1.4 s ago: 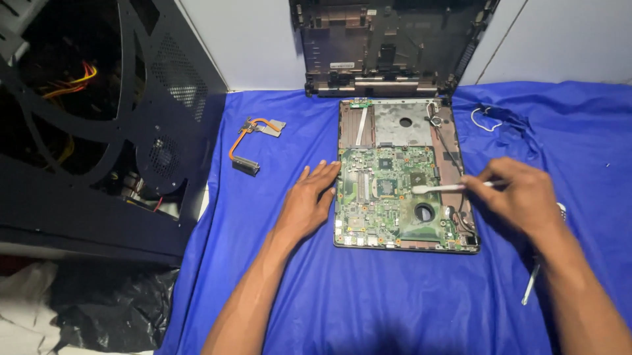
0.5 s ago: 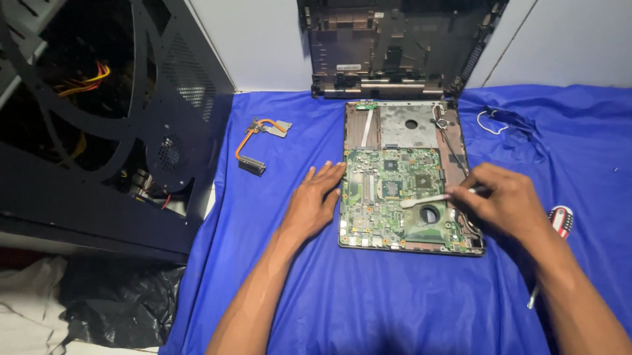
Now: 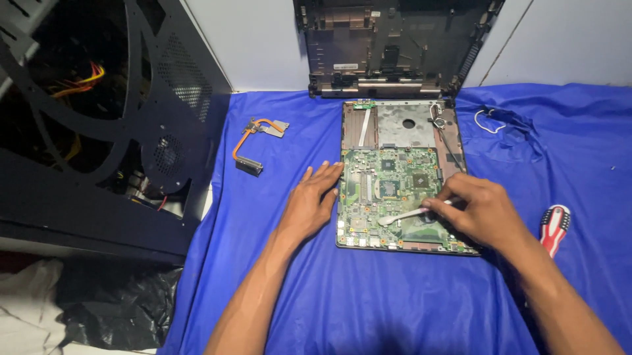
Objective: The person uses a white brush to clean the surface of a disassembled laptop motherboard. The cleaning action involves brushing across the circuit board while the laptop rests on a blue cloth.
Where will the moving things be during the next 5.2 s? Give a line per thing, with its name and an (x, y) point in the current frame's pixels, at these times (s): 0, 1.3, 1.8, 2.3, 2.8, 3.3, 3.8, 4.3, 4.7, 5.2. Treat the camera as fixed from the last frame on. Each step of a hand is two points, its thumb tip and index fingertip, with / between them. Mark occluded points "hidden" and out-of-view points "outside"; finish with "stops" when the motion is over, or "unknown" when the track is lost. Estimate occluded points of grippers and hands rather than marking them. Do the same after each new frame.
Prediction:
white toothbrush: (417, 211) (420, 206) (417, 203) (398, 202) (419, 199) (417, 202) (425, 198) (433, 192) (448, 169) (456, 160)
right hand: (427, 206)/(444, 206) (431, 189)/(451, 199) (428, 184)/(446, 189) (410, 199)/(418, 197) (433, 198)/(446, 196) (429, 201)/(440, 198) (437, 196)/(451, 195) (445, 195)/(456, 192) (464, 170)/(478, 173) (473, 164)/(481, 165)

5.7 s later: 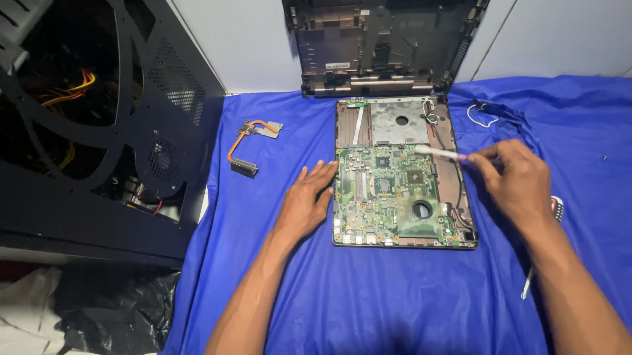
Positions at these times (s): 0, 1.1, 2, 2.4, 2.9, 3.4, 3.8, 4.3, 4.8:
white toothbrush: (453, 155) (461, 153) (422, 163) (410, 152) (385, 150) (382, 150) (408, 150) (426, 162) (431, 173)
right hand: (472, 159)/(482, 158) (481, 156)/(492, 157) (444, 169)/(444, 163) (440, 161)/(424, 152) (418, 161)/(399, 153) (408, 156)/(394, 153) (436, 155)/(426, 152) (462, 166)/(442, 161) (464, 173)/(450, 170)

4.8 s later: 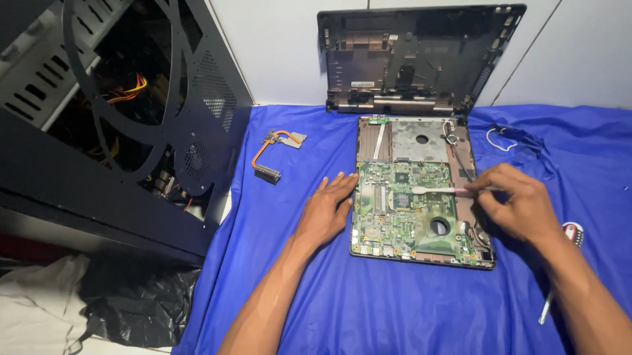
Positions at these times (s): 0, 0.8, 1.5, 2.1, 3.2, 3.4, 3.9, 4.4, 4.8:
white toothbrush: (450, 190) (466, 185) (478, 179) (477, 175) (475, 179) (465, 185) (455, 192) (451, 180) (433, 208)
right hand: (483, 193)/(470, 189) (500, 193)/(486, 185) (499, 182)/(503, 180) (493, 185)/(494, 181) (494, 186)/(496, 183) (484, 191)/(484, 187) (476, 197)/(475, 196) (469, 189)/(472, 185) (453, 210)/(454, 208)

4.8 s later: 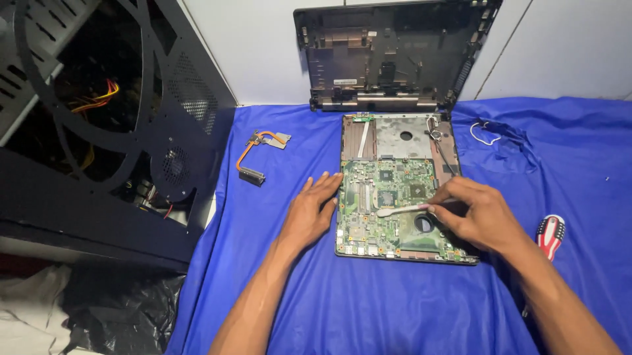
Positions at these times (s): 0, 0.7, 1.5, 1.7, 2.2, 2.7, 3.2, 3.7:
white toothbrush: (416, 207) (425, 211) (394, 235) (396, 232) (381, 231) (355, 244) (351, 271) (430, 169)
left hand: (334, 201)/(342, 175) (334, 199)/(342, 174) (336, 200)/(345, 174) (336, 201)/(345, 174) (335, 200)/(343, 175) (333, 198)/(342, 172) (307, 188)/(320, 157) (235, 167)/(249, 166)
right hand: (435, 208)/(437, 207) (432, 205)/(450, 205) (405, 228)/(416, 227) (407, 224)/(420, 223) (381, 226)/(391, 224) (368, 290)/(360, 249) (383, 328)/(358, 280) (466, 187)/(451, 169)

